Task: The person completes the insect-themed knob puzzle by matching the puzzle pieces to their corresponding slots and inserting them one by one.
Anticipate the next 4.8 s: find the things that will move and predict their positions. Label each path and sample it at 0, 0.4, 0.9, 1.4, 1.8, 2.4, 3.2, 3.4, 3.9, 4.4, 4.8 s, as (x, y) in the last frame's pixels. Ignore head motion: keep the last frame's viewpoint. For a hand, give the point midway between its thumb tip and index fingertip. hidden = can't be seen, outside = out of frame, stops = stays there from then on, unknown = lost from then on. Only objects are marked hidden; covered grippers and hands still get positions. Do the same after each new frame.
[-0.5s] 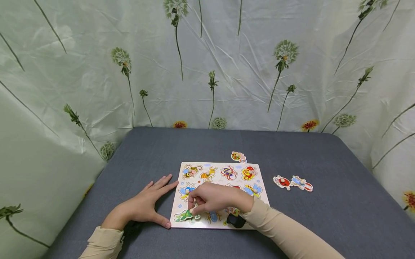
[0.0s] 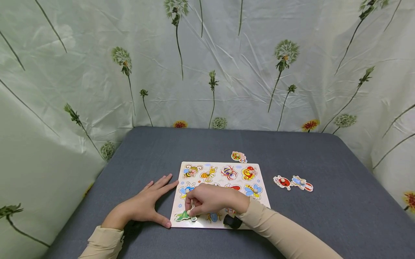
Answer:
right hand: (187, 215) (186, 217) (186, 218) (186, 218) (187, 216) (194, 210) (235, 198) (246, 193) (272, 178) (291, 174) (297, 178)

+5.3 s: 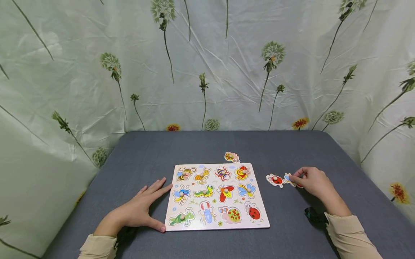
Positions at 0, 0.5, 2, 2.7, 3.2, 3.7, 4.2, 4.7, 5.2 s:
blue stag beetle puzzle piece: (291, 180) (291, 179) (297, 179) (279, 177) (258, 184) (239, 192) (222, 202) (208, 210) (206, 213)
right hand: (292, 180) (293, 183) (298, 181) (279, 179) (258, 187) (240, 195) (223, 206) (211, 213) (207, 216)

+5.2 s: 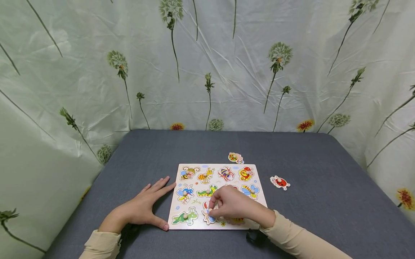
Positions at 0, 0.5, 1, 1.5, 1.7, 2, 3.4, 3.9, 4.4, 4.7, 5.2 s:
right hand: (210, 216) (209, 217) (209, 217) (209, 211) (211, 202) (218, 181) (232, 156) (231, 158) (233, 158) (235, 157) (239, 158)

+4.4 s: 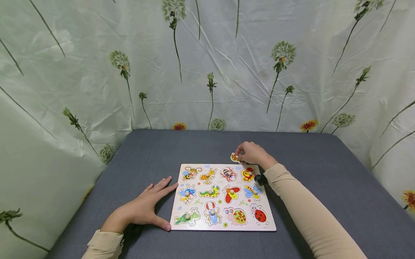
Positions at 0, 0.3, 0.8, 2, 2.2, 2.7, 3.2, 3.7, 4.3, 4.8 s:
pink and yellow snail puzzle piece: (237, 158) (239, 157) (240, 156) (241, 157) (244, 157) (248, 161) (247, 168) (247, 175) (246, 184) (242, 195)
right hand: (235, 159) (237, 157) (241, 158) (242, 157) (245, 156) (250, 161) (249, 168) (248, 176) (247, 186) (244, 198)

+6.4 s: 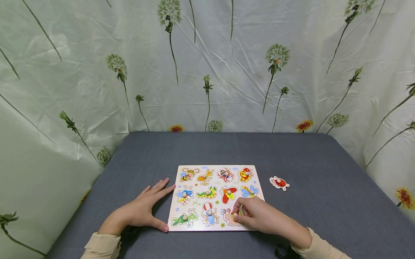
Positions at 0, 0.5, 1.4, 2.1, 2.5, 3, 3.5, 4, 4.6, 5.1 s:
right hand: (232, 220) (233, 220) (233, 221) (242, 209) (251, 198) (264, 184) (275, 178) (277, 181) (276, 182) (275, 184)

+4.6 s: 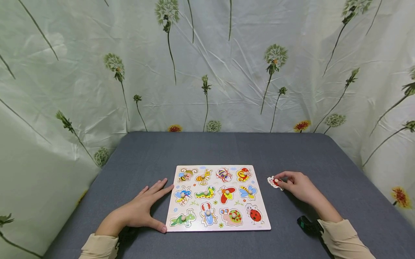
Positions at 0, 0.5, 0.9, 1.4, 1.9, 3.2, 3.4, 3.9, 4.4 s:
red ladybug puzzle piece: (276, 183) (275, 184) (270, 187) (263, 196) (258, 205) (256, 210) stops
right hand: (275, 181) (273, 184) (268, 187) (261, 198) (255, 208) (252, 214) stops

